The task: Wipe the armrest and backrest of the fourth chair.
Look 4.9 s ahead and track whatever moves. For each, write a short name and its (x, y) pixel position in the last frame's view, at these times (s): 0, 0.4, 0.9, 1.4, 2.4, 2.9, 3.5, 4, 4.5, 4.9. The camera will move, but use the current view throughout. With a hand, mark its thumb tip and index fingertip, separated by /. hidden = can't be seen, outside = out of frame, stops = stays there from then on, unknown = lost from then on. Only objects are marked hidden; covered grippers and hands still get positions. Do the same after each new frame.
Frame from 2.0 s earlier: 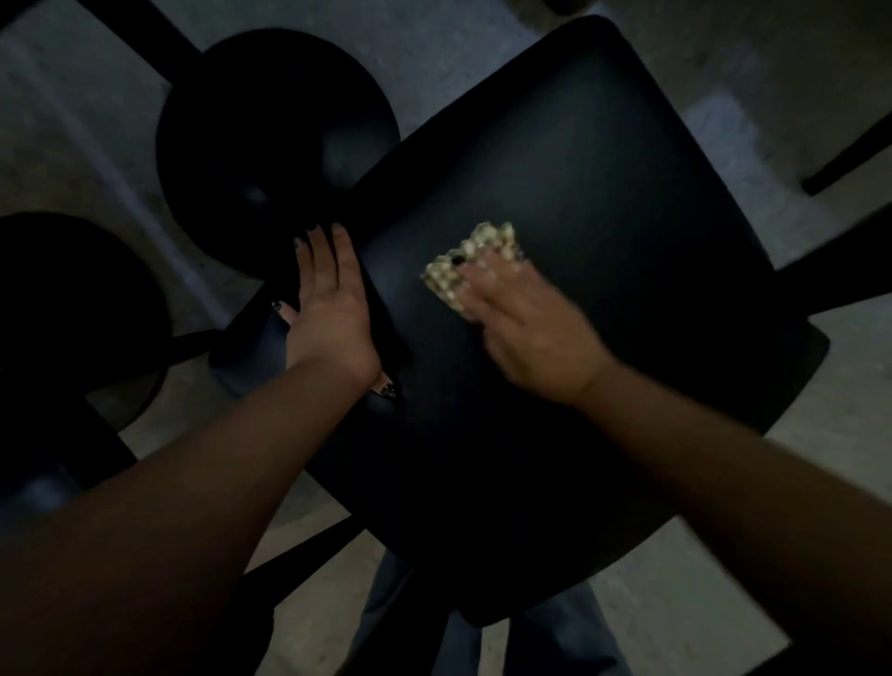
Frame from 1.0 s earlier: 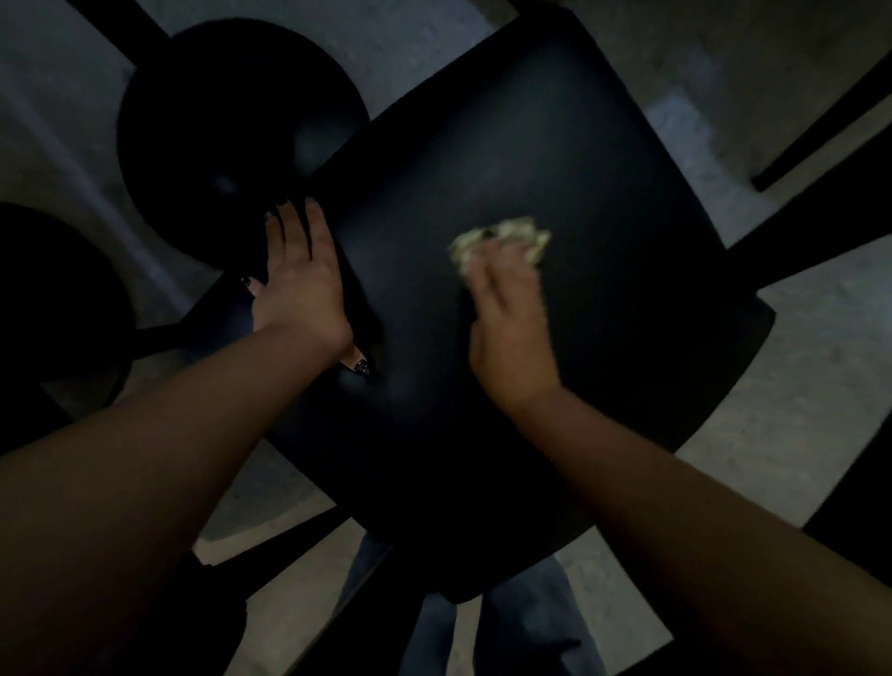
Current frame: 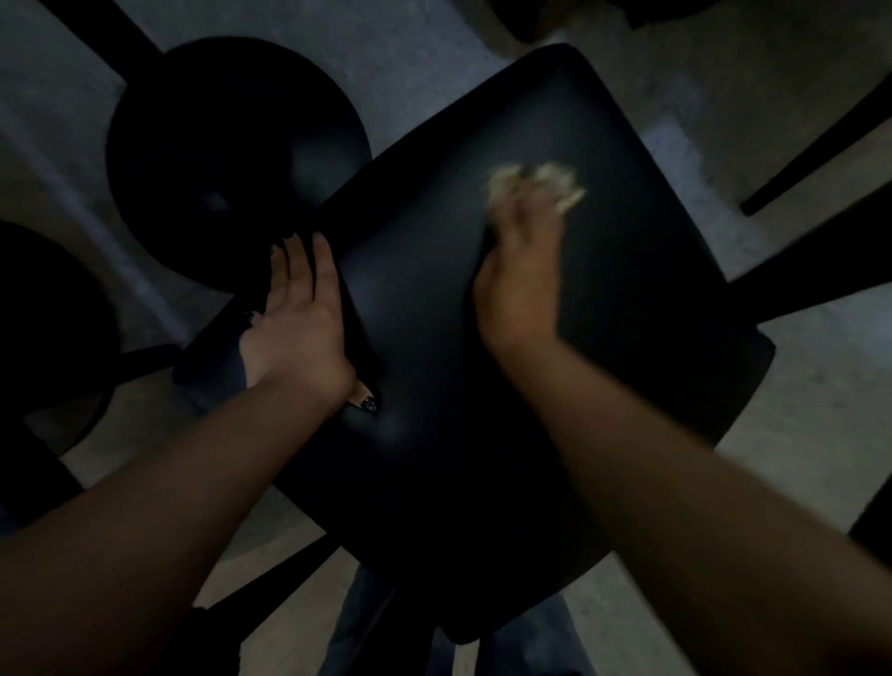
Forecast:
checkered cloth: (534, 192) (568, 114) (445, 253) outside outside outside outside outside outside outside
black padded chair with wooden armrests: (481, 348) (481, 348) (481, 348) (481, 348) (494, 455) (502, 443) (490, 412) (507, 410) (513, 476) (480, 460)
left hand: (359, 391)/(313, 228) (369, 398)/(315, 226) (369, 385)/(314, 229) (711, 357)/(676, 261) outside outside outside outside outside outside
right hand: (510, 247)/(513, 195) (547, 164)/(547, 108) (474, 301)/(433, 256) outside outside outside outside outside outside outside

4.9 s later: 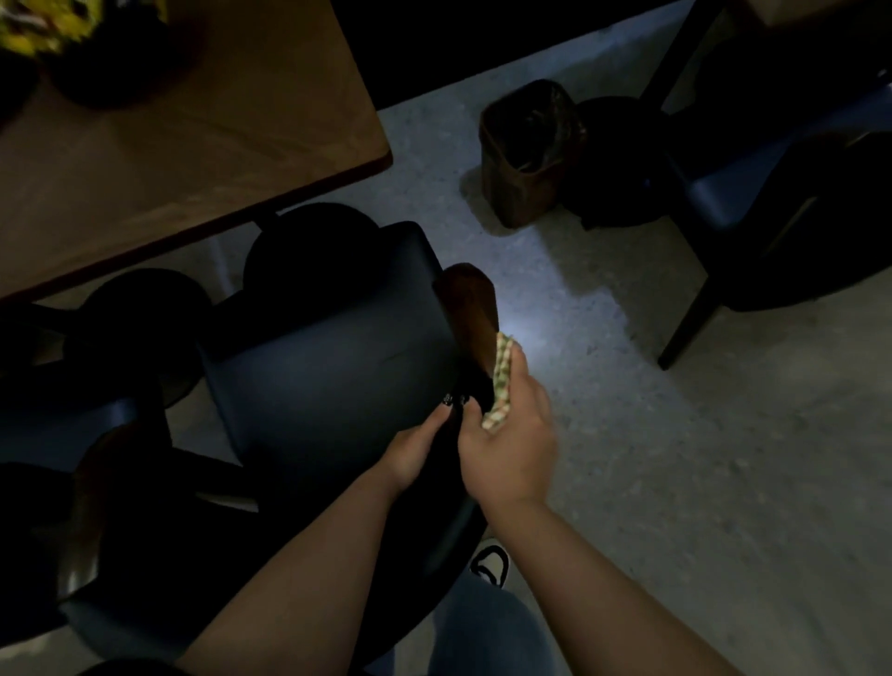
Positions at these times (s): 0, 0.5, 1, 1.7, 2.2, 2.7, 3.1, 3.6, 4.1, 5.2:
checkered cloth: (500, 379) (490, 354) (489, 374) hidden hidden hidden hidden hidden hidden hidden
left hand: (460, 405)/(466, 422) (433, 395)/(445, 423) (387, 397)/(396, 377) unknown
right hand: (470, 398)/(517, 337) (465, 367)/(503, 314) (484, 382)/(505, 362) unknown

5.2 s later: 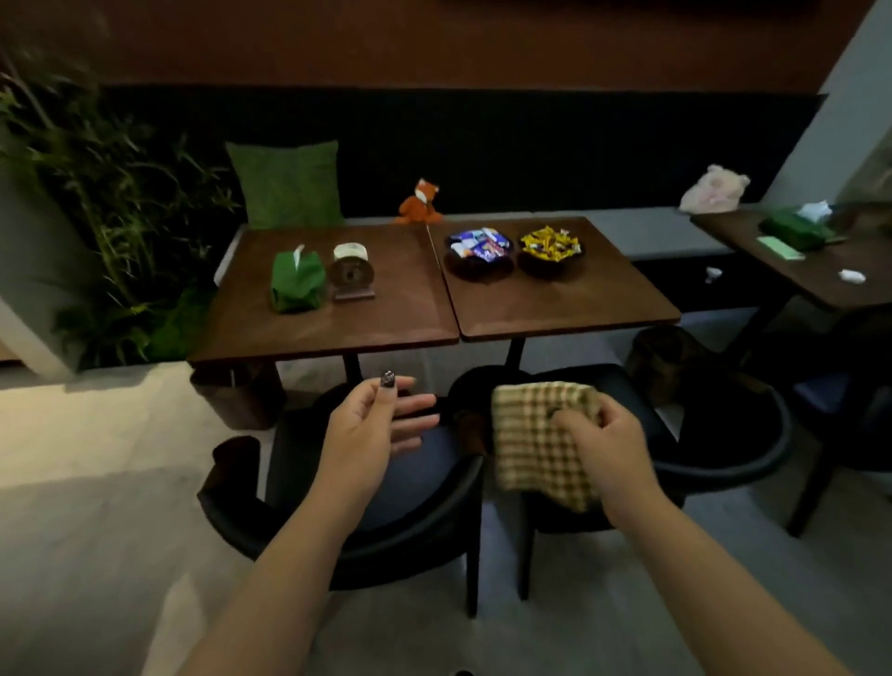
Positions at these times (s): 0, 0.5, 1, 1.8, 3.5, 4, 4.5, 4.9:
checkered cloth: (544, 440) (500, 397) (471, 428) (454, 416) (458, 415) (480, 414) (463, 408) (463, 415)
left hand: (386, 378)/(411, 382) (410, 403)/(435, 408) (399, 431)/(426, 443) (428, 436)/(442, 443) (439, 450)/(449, 448) (459, 445)/(456, 436) (462, 456)/(460, 444) (459, 451)/(461, 437)
right hand: (554, 408)/(553, 400) (505, 403)/(500, 380) (438, 459)/(442, 454) (453, 413)/(454, 421) (456, 410)/(461, 416) (474, 415)/(465, 416) (470, 407)/(460, 401) (466, 409)/(458, 406)

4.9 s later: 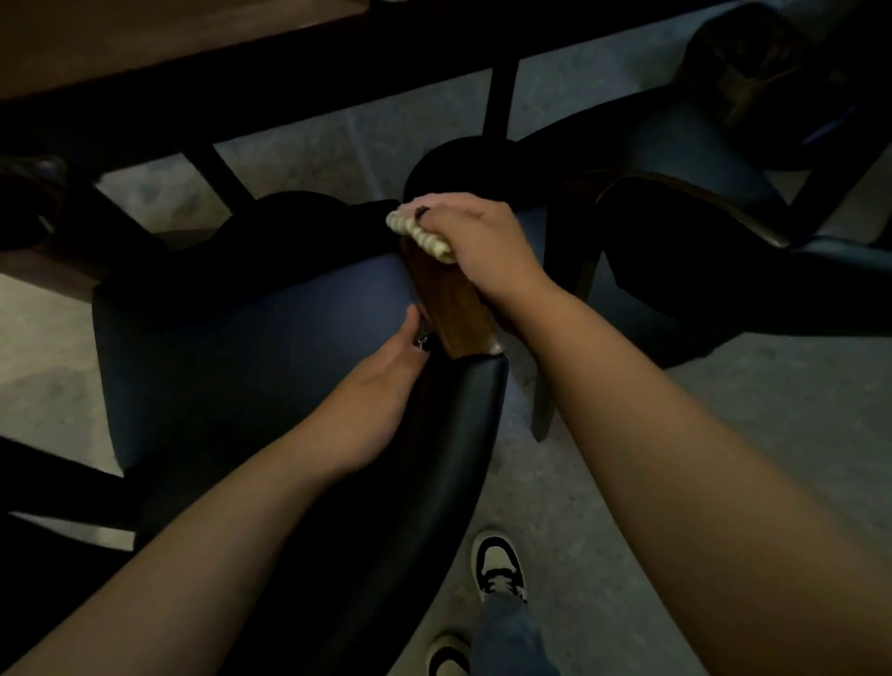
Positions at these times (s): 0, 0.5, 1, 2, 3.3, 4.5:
checkered cloth: (421, 234) (426, 283) (439, 336) (437, 393) outside outside
left hand: (426, 330)/(427, 288) (419, 351)/(450, 342) (392, 494)/(412, 475) (278, 500)/(285, 551) outside outside
right hand: (426, 218)/(404, 213) (429, 277)/(409, 235) (442, 337)/(405, 294) (406, 384)/(388, 400) outside outside

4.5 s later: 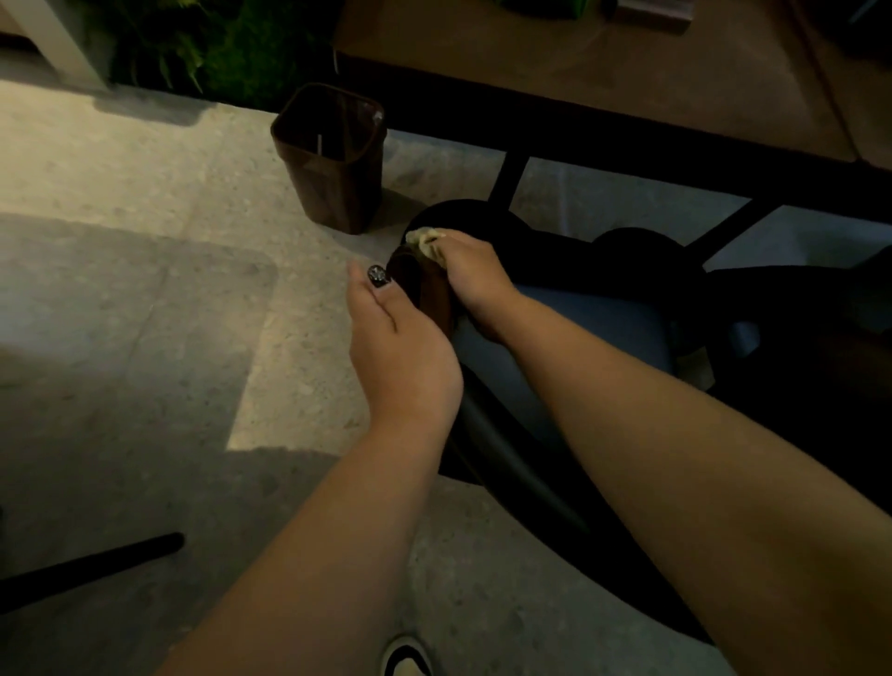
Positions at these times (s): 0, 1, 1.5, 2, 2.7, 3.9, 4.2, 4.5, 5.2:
checkered cloth: (426, 244) (479, 359) (486, 373) (461, 411) (409, 431) (488, 456) (451, 432) (467, 453) (484, 469)
left hand: (381, 282)/(363, 253) (448, 296)/(403, 268) (440, 304)/(415, 254) (418, 294)/(424, 249) (383, 408)/(465, 393) (380, 422)/(464, 399) (392, 431)/(466, 403) (410, 434)/(490, 422) (407, 428)/(488, 418)
right hand: (433, 248)/(414, 240) (489, 368)/(452, 343) (495, 383)/(463, 379) (475, 433)/(460, 398) (430, 453)/(401, 414) (460, 469)/(461, 427) (452, 472)/(444, 441) (462, 480)/(453, 447) (482, 500)/(467, 468)

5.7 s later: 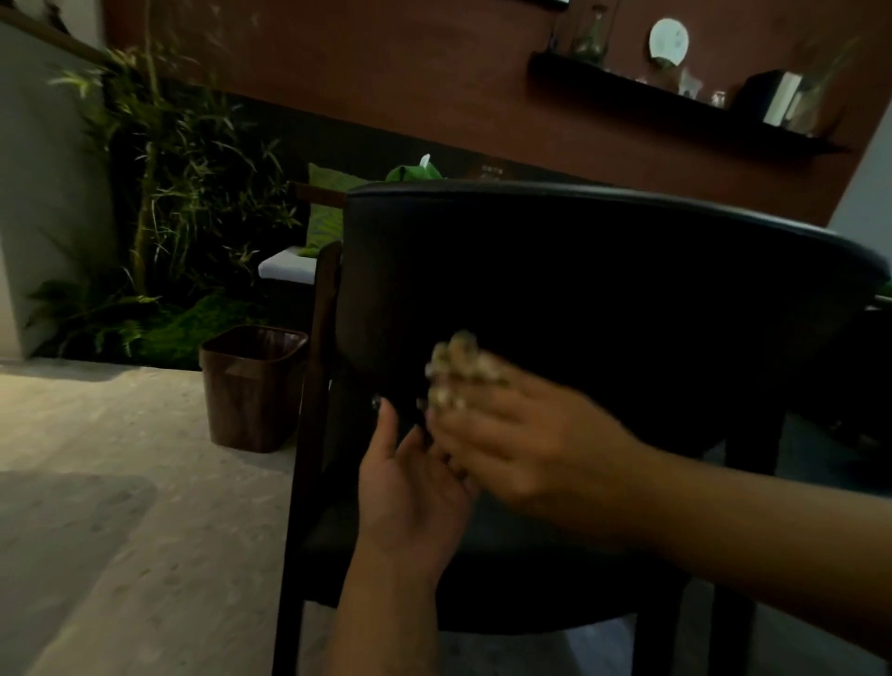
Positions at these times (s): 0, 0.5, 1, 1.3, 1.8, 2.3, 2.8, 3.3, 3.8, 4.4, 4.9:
checkered cloth: (460, 374) (473, 411) (541, 246) (496, 371) (507, 394) (551, 368) (621, 266) (855, 279) (859, 275) (810, 302) (850, 298)
left hand: (398, 399)/(459, 396) (411, 404)/(474, 396) (423, 386)/(468, 376) (427, 391)/(487, 379) (430, 389)/(504, 383) (431, 388)/(503, 376) (502, 285)/(378, 250) (824, 172)/(752, 247) outside/(831, 274) outside/(840, 282) outside/(853, 277)
right hand: (465, 440)/(439, 412) (491, 458)/(465, 429) (531, 314)/(502, 275) (502, 426)/(469, 389) (511, 442)/(482, 407) (549, 419)/(513, 388) (592, 330)/(582, 265) (766, 305)/(821, 248) (866, 283)/(837, 271) (810, 309)/(783, 300) (838, 313)/(842, 288)

